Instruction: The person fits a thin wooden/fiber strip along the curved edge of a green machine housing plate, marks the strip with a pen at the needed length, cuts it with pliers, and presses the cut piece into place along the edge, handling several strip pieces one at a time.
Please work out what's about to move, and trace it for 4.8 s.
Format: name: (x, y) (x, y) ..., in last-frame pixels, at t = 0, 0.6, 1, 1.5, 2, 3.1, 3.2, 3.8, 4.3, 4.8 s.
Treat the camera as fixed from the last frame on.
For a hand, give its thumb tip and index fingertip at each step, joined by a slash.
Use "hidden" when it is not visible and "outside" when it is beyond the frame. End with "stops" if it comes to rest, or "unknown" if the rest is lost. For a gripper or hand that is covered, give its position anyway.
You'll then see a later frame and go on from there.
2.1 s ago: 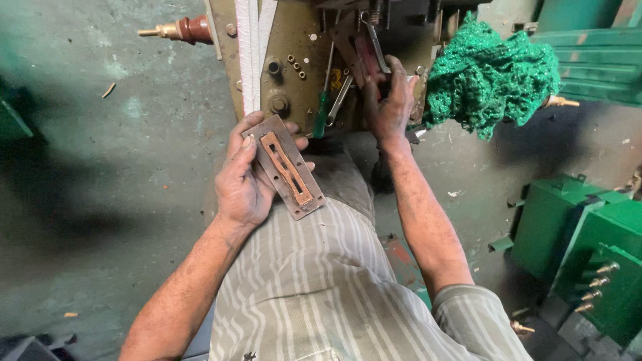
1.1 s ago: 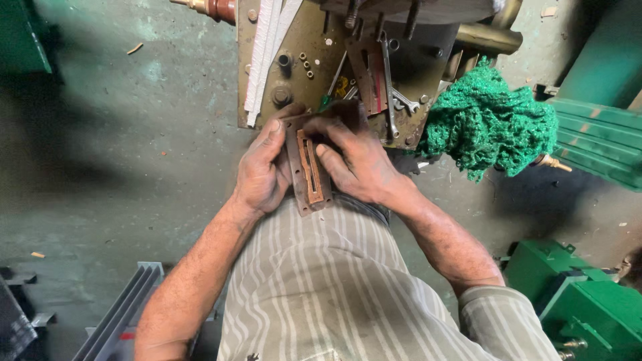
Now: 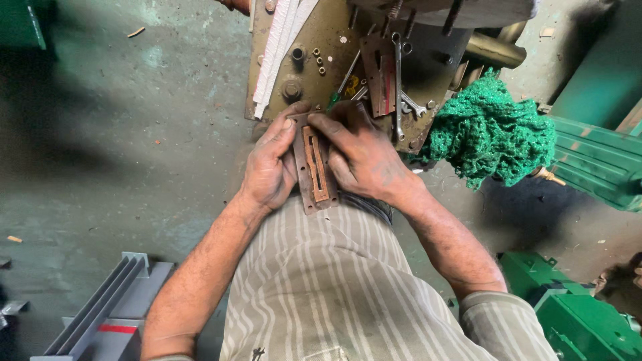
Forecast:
slotted rectangular metal plate: (314, 162) (309, 169) (311, 169) (314, 167) (315, 164) (323, 159) (323, 157) (326, 155) (333, 142) (316, 87)
brown slotted gasket strip: (315, 164) (311, 170) (313, 172) (315, 170) (317, 166) (327, 163) (327, 161) (332, 160) (349, 152) (415, 135)
left hand: (287, 121)/(306, 102) (307, 177)/(301, 112) (297, 180)/(306, 117) (310, 177)/(306, 117) (301, 179)/(307, 116) (311, 160)/(322, 114) (310, 153)/(322, 110) (325, 127)/(336, 108) (325, 116)/(333, 103) (301, 59)/(314, 50)
right hand: (339, 151)/(317, 115) (339, 142)/(313, 114) (335, 144)/(320, 127) (335, 151)/(321, 128) (348, 165)/(340, 146) (330, 136)/(337, 119) (329, 142)/(340, 125) (338, 135)/(340, 113) (365, 128)/(370, 114) (449, 139)/(453, 125)

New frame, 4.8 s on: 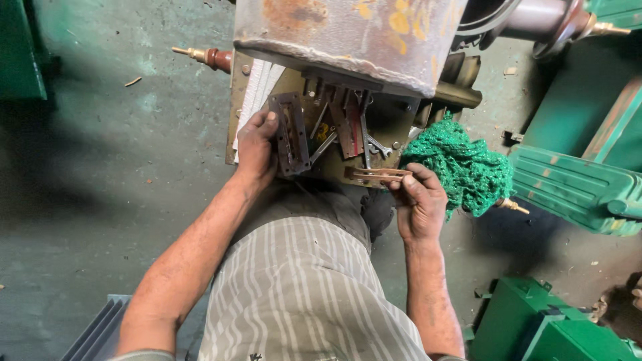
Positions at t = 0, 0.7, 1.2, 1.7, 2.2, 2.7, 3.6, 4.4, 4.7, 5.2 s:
slotted rectangular metal plate: (290, 134) (309, 102) (304, 92) stops
brown slotted gasket strip: (379, 175) (362, 194) (351, 197) (319, 183) (351, 190) (425, 159) (449, 175) (429, 147) (425, 167) (357, 205)
green mesh rag: (459, 165) (459, 165) (459, 165) (459, 165) (459, 165) (470, 173) (460, 167) (452, 167) (435, 166) (449, 163)
left hand: (273, 113)/(285, 105) (287, 62)/(297, 60) (288, 106)/(294, 97) (304, 198)/(318, 181) (343, 199)/(349, 186) (422, 160)/(427, 138) (444, 178)/(451, 165) (427, 145)/(436, 130) (426, 173)/(425, 154) (359, 212)/(353, 204)
right hand: (408, 179)/(412, 166) (373, 220)/(373, 224) (362, 231)/(365, 237) (320, 221)/(324, 222) (377, 221)/(397, 211) (484, 176)/(488, 168) (494, 115)/(502, 111) (427, 195)/(428, 189) (484, 150)/(509, 125) (379, 238)/(397, 216)

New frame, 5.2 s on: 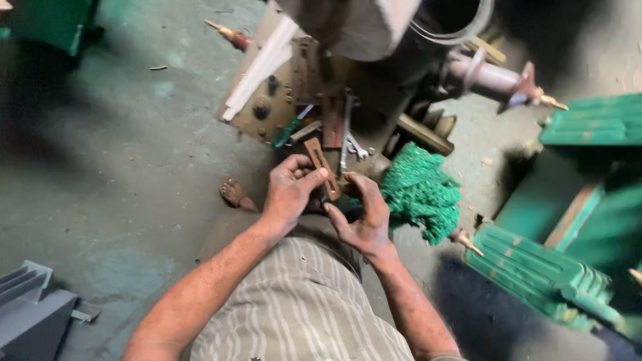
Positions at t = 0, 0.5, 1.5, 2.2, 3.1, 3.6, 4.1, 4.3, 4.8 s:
brown slotted gasket strip: (322, 168) (110, 165) outside outside outside outside outside stops
left hand: (322, 173)/(319, 168) (46, 151)/(52, 144) outside outside outside outside outside outside outside
right hand: (334, 203)/(354, 176) (130, 185)/(131, 154) outside outside outside outside outside outside outside

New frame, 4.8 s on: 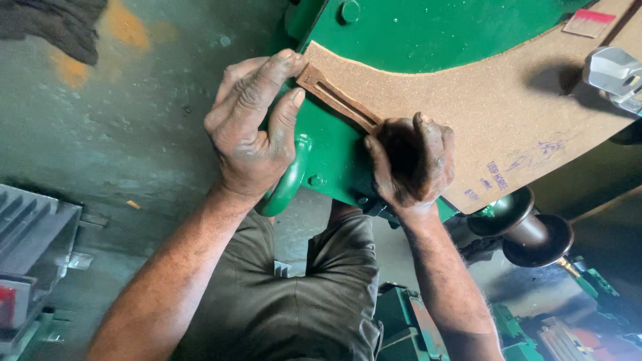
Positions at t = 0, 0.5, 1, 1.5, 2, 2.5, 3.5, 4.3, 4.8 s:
brown slotted gasket strip: (339, 100) (339, 95) (340, 97) (357, 110) (353, 109) (344, 99) (346, 103) (351, 105) (338, 97)
left hand: (301, 89)/(289, 56) (294, 85)/(276, 50) (299, 80)/(285, 57) (285, 87)/(283, 97) (290, 89)/(286, 83) (283, 88)/(272, 84) (280, 90)/(277, 80) (283, 91)/(278, 83) (276, 95)/(281, 78)
right hand: (373, 134)/(421, 116) (372, 133)/(426, 113) (375, 139)/(431, 116) (386, 143)/(447, 128) (382, 141)/(438, 121) (386, 144)/(438, 125) (381, 143)/(439, 123) (386, 145)/(445, 129) (380, 140)/(423, 124)

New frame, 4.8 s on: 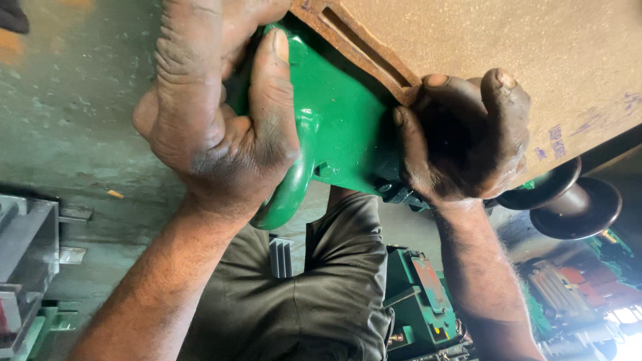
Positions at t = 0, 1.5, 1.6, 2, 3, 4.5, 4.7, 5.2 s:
brown slotted gasket strip: (358, 45) (362, 46) (366, 46) (365, 54) (350, 51) (372, 33) stops
left hand: (258, 48)/(264, 14) (333, 51)/(318, 13) (331, 55)/(316, 20) (326, 50)/(299, 5) (319, 48)/outside (264, 55)/(280, 53) (268, 47)/(287, 49) (267, 51)/(282, 34)
right hand: (410, 108)/(503, 81) (447, 159)/(558, 123) (452, 180)/(561, 140) (515, 165)/outside (409, 109)/(495, 56) (430, 95)/(517, 53) stops

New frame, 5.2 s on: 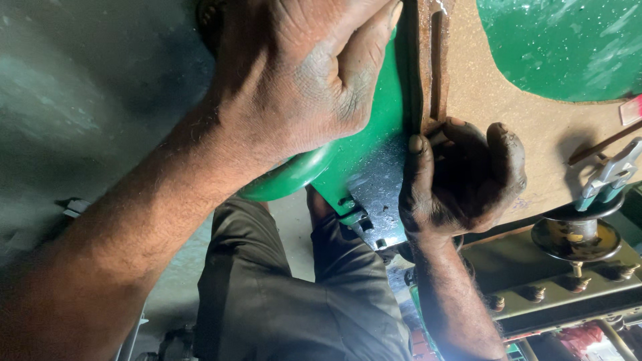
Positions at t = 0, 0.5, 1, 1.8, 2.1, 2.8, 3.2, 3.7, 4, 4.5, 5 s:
brown slotted gasket strip: (432, 60) (431, 68) (424, 60) (405, 61) (402, 60) (418, 39) (431, 53) (453, 63) (433, 67) (436, 67) (439, 64)
left hand: (366, 17)/(390, 12) (356, 21)/(355, 45) (391, 56)/outside (452, 66)/outside (452, 139)/(475, 95) (415, 145)/(439, 86) (438, 125)/(453, 86) (454, 116)/(483, 84) (422, 129)/(451, 94) (427, 128)/(458, 88) (444, 119)/(455, 83)
right hand: (423, 140)/(502, 134) (417, 149)/(498, 137) (419, 147)/(494, 133) (416, 135)/(508, 105) (414, 140)/(504, 108) (547, 199)/(607, 184) (503, 217)/(528, 216) (538, 271)/(548, 268) (577, 359)/(573, 354) outside (534, 237)/(552, 221)

